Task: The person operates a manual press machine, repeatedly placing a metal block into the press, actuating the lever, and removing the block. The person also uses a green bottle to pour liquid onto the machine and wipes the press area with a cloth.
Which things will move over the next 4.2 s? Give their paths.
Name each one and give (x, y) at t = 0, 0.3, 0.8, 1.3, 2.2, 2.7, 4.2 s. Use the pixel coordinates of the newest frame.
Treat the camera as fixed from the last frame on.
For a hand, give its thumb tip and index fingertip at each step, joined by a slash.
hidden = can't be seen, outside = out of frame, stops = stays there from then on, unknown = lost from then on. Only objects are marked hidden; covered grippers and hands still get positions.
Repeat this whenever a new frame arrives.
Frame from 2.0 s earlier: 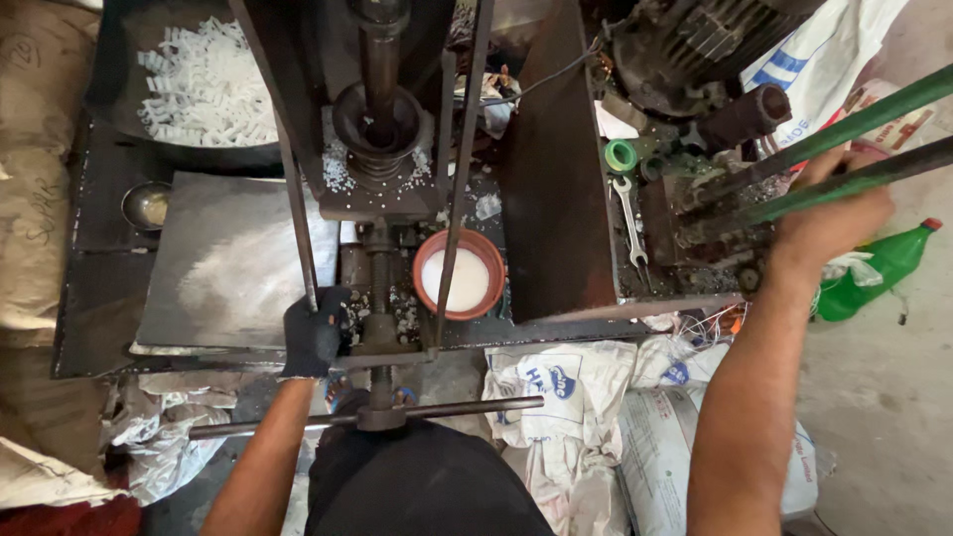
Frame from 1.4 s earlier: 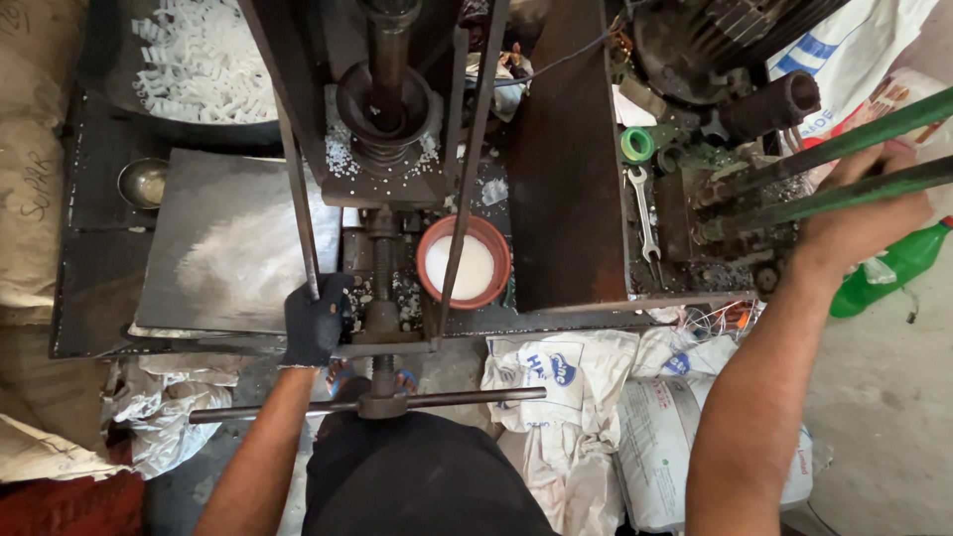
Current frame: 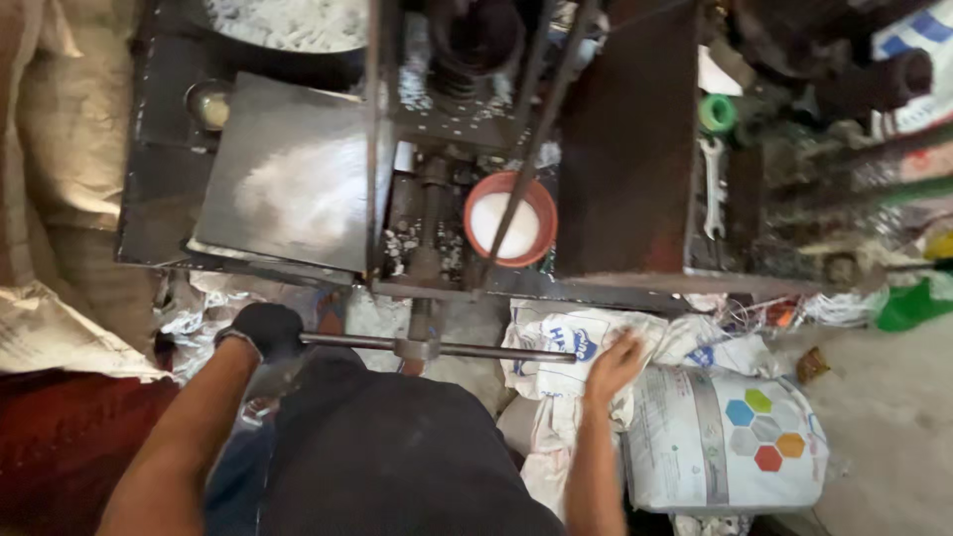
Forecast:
steel T-bar screw handle: (417, 350) (430, 354) (432, 355) (425, 368) (421, 354) stops
steel mold block with pins: (404, 156) (404, 156) (404, 156) (404, 156) (377, 155) (360, 154) (298, 203)
flat steel mold plate: hidden hidden hidden hidden hidden (374, 152) (303, 216)
left hand: (298, 348)/(289, 341) (306, 357)/(288, 347) (325, 328)/(320, 324) (271, 241)/(285, 243) (398, 181)/(396, 161) (365, 176)/(344, 144) (295, 231)/(272, 188)
right hand: (632, 331)/(625, 326) (590, 339)/(580, 347) (570, 373)/(539, 393) (259, 320)/(273, 322) (462, 178)/(452, 181) (466, 183)/(461, 182) (464, 182)/(468, 182)

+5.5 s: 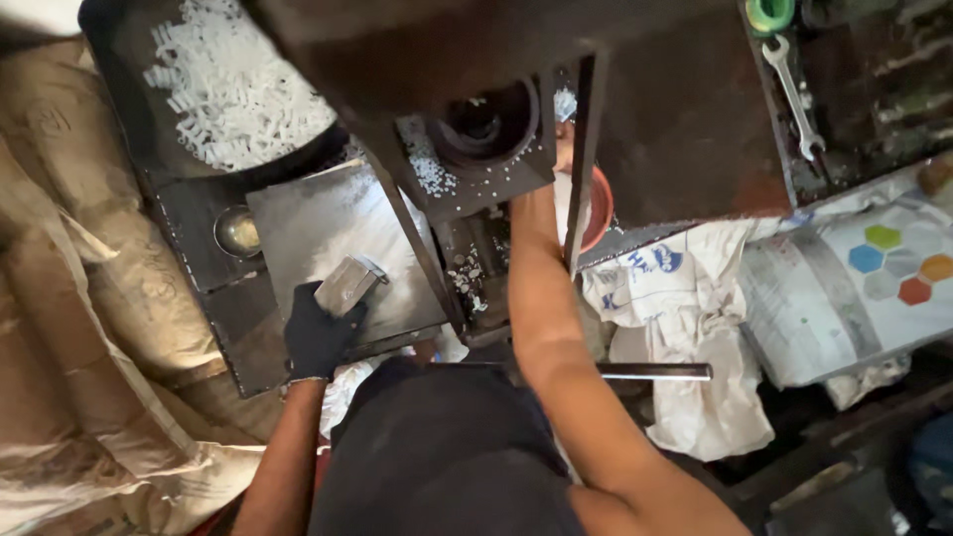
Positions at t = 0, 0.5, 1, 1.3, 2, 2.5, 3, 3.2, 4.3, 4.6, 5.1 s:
steel mold block with pins: (347, 286) (346, 285) (337, 286) (334, 297) (334, 297) (334, 297) (346, 300) (336, 310) (398, 308) (409, 297) (403, 299)
flat steel mold plate: (357, 295) (356, 293) (348, 294) (349, 299) (373, 332) hidden hidden hidden hidden hidden hidden
left hand: (363, 309)/(323, 290) (365, 302)/(322, 286) (361, 301)/(318, 285) (307, 317)/(308, 310) (386, 348)/(365, 319) (421, 237)/(414, 218) (377, 245)/(368, 234) (360, 340)/(320, 271) (411, 330)/(387, 270) (412, 320)/(398, 277) (413, 320)/(399, 267)
right hand: (527, 93)/(511, 94) (510, 99)/(495, 103) (532, 239)/(517, 245) (376, 339)/(394, 292) (370, 355)/(388, 303) (505, 288)/(508, 281) (504, 294)/(508, 283) (505, 295)/(507, 282) (501, 290)/(508, 289) stops

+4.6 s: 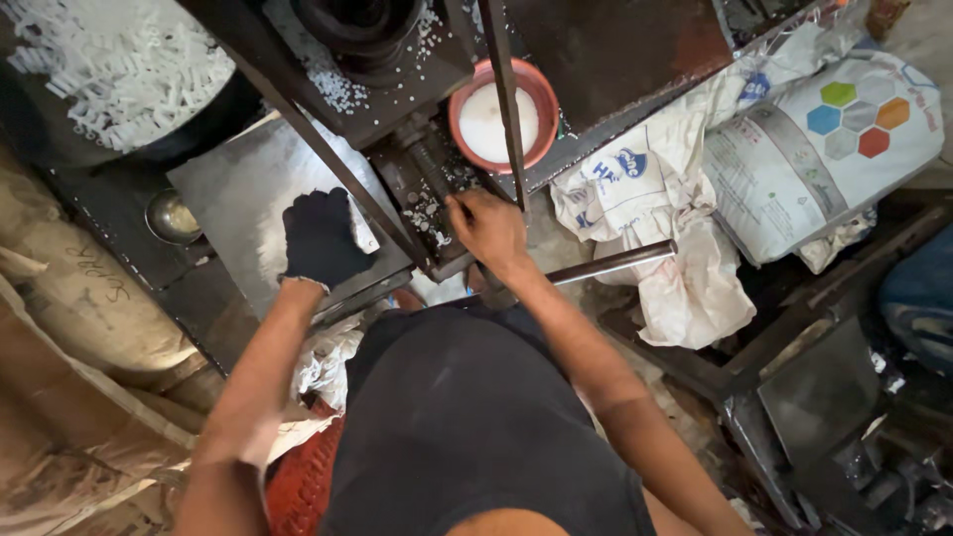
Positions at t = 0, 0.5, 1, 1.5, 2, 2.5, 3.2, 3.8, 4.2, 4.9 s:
steel mold block with pins: (359, 228) (354, 230) (289, 245) (286, 241) (287, 244) (298, 237) (279, 242) (290, 242) (290, 242) (317, 235)
flat steel mold plate: hidden hidden hidden hidden hidden hidden hidden hidden (359, 181) (268, 230)
small translucent molded plastic piece: hidden hidden hidden (321, 234) (340, 250) hidden hidden hidden hidden hidden
left hand: (369, 252)/(344, 209) (370, 252)/(342, 198) (280, 238)/(251, 205) (258, 213)/(252, 206) (239, 230)/(247, 221) (319, 276)/(255, 243) (302, 257)/(275, 256) (377, 142)/(366, 117) (369, 198)/(352, 187) (279, 250)/(268, 235)
right hand: (449, 200)/(456, 201) (450, 199)/(458, 198) (387, 261)/(389, 253) (318, 238)/(324, 248) (360, 252)/(357, 258) (240, 111)/(229, 98) (290, 239)/(257, 222) (458, 197)/(463, 194) (442, 217)/(445, 211) (311, 244)/(338, 208)

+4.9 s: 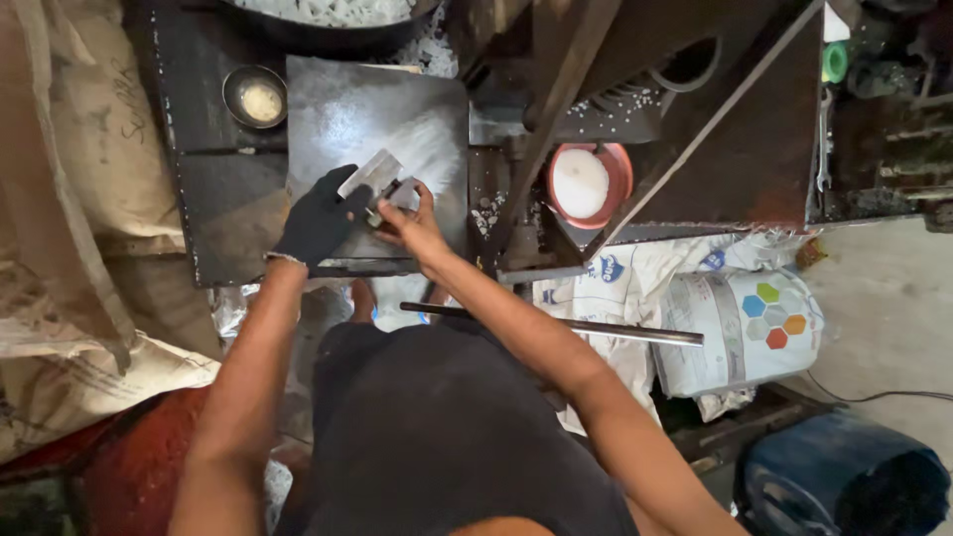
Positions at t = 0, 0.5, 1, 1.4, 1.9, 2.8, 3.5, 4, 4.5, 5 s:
steel T-bar screw handle: (529, 320) (529, 320) (529, 320) (529, 320) (529, 320) (510, 335) (477, 339) (522, 327) (514, 324) (514, 324)
steel mold block with pins: (396, 199) (399, 158) (477, 105) (480, 108) (495, 102) hidden hidden (476, 125) stops
flat steel mold plate: (368, 174) (393, 148) (476, 94) (479, 93) hidden hidden hidden hidden hidden hidden
left hand: (363, 196)/(350, 176) (398, 192)/(378, 144) (475, 134)/(450, 85) (487, 125)/(471, 96) (490, 126)/(486, 113) (419, 334)/(426, 328) (397, 361)/(374, 363) (485, 282)/(485, 264) (535, 229)/(543, 238) (534, 218)/(540, 227)
right hand: (384, 205)/(413, 184) (521, 233)/(521, 226) (535, 219)/(542, 212) (535, 219)/(539, 214) (543, 216)/(548, 213) (604, 323)/(579, 314) (676, 300)/(642, 313) (698, 287)/(679, 287) outside outside

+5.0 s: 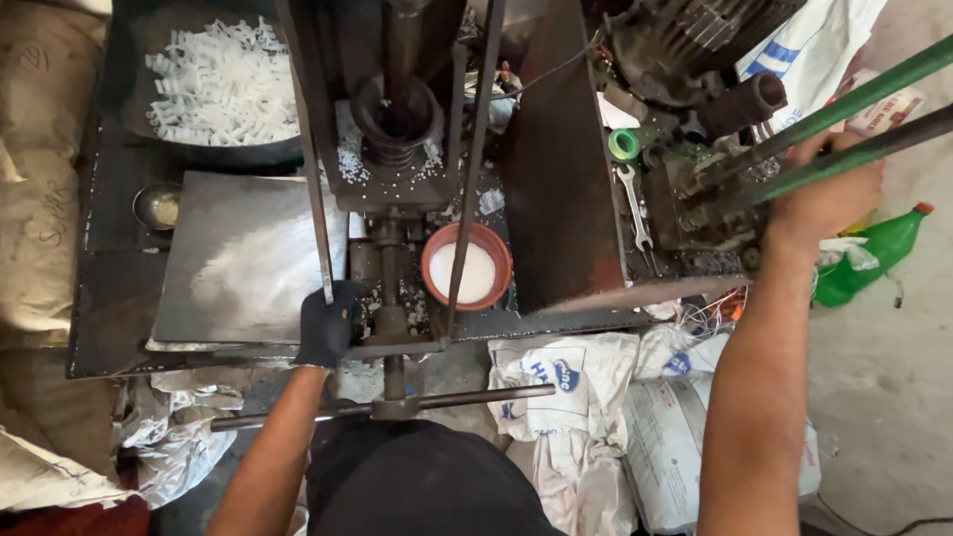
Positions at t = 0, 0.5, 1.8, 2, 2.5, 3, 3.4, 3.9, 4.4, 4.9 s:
steel T-bar screw handle: (395, 406) (395, 406) (395, 406) (395, 406) (401, 410) (403, 417) (416, 420) (399, 418) stops
thin black valve lever: (816, 213) (817, 216) (837, 270) (835, 269) (815, 250) hidden hidden hidden hidden hidden
left hand: (353, 285)/(364, 294) (357, 287)/(366, 292) (346, 311)/(345, 306) (322, 390)/(329, 371) (281, 424)/(268, 422) (294, 414)/(285, 413) (325, 422)/(327, 419) (240, 344)/(251, 339) (352, 248)/(348, 227) (340, 229)/(331, 214)
right hand: (820, 137)/(814, 159) (825, 133)/(822, 147) (869, 251)/(848, 274) (885, 249)/(861, 266) (597, 347)/(602, 345) (580, 375)/(559, 390) (240, 451)/(235, 456) (220, 417)/(228, 413) (418, 235)/(417, 231) (413, 246)/(408, 244)

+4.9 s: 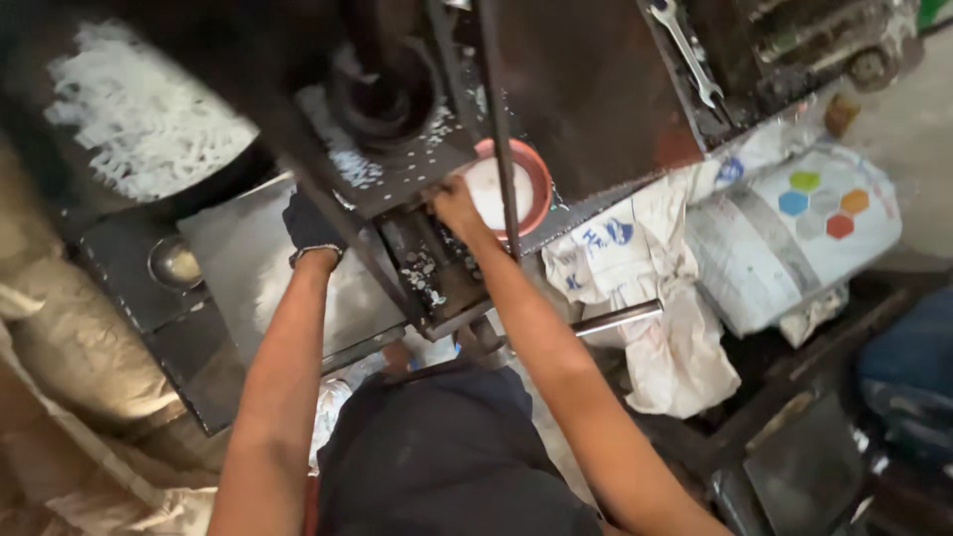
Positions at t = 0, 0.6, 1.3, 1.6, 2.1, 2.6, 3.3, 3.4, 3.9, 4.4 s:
steel mold block with pins: (361, 191) (361, 191) (361, 191) (361, 191) (361, 191) (280, 316) (295, 321) (290, 321) (338, 302) (328, 296)
flat steel mold plate: hidden (284, 301) (325, 346) (322, 298) hidden hidden hidden hidden hidden hidden
left hand: (348, 206)/(330, 192) (248, 325)/(237, 314) (324, 389)/(307, 352) (331, 311)/(322, 289) (369, 229)/(354, 225) (303, 352)/(252, 287) (271, 322)/(287, 291) (299, 361)/(271, 292) (347, 339)/(320, 281) (332, 340)/(304, 288)
right hand: (432, 189)/(425, 189) (314, 340)/(323, 301) (314, 370)/(331, 297) (397, 333)/(396, 322) (439, 292)/(443, 285) stops

